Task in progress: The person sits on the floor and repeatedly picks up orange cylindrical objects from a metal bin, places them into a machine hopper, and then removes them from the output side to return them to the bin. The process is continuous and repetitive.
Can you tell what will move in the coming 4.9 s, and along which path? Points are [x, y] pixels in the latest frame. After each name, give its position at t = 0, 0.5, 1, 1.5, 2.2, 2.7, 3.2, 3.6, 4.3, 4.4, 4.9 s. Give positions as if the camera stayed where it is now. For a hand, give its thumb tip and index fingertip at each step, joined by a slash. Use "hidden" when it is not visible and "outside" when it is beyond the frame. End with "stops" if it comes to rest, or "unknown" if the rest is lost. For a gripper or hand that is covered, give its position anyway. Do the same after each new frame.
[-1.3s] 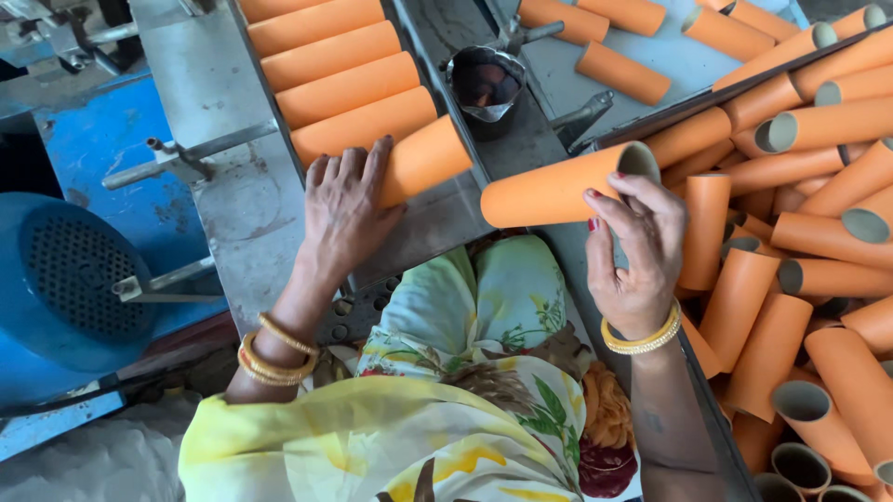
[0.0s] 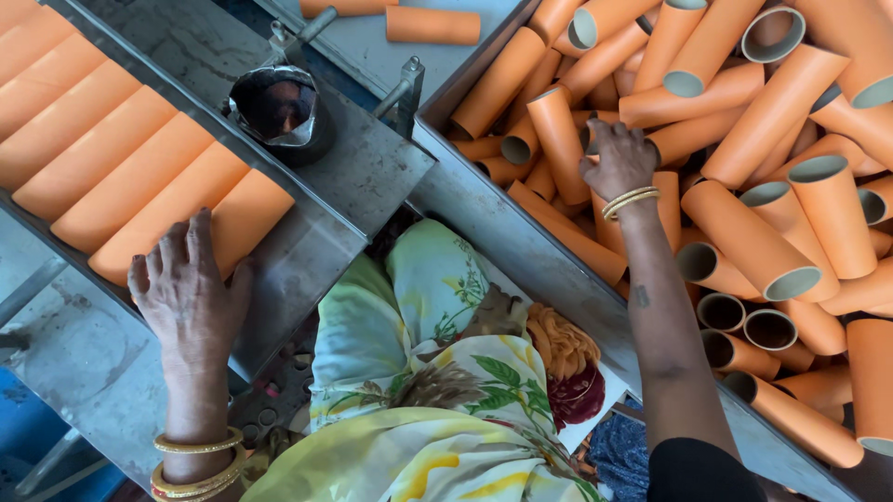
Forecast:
orange cardboard tube: [240, 223] [222, 220] [223, 215] [92, 149] stops
orange cardboard tube: [561, 144] [556, 126] [578, 182] [610, 169] [281, 237] [201, 191] [133, 175] stops
orange cardboard tube: hidden hidden hidden [654, 223] [481, 290] [477, 283] [337, 243] [204, 204] [205, 203] [202, 206] [145, 186]
orange cardboard tube: hidden hidden [554, 124] [554, 124] [554, 124] [554, 124] [554, 124] [554, 124] [531, 92] [526, 92] [504, 102]
left hand: [249, 266]/[201, 212] [237, 256]/[188, 223] [236, 256]/[192, 225] [287, 269]/[246, 214] [272, 284]/[238, 218] [227, 243]/[173, 210] [336, 291]/[298, 209] [227, 248]/[173, 195] [233, 247]/[176, 203] [233, 246]/[177, 204] [227, 241]/[172, 205]
right hand: [587, 162]/[595, 121] [542, 140]/[551, 96] [593, 194]/[591, 173] [659, 200]/[668, 191] [511, 292]/[506, 285] [527, 280]/[520, 278] [448, 216]/[437, 204] [527, 135]/[523, 119] [593, 71]/[576, 55] [583, 63]/[571, 46] [562, 67]/[557, 60]

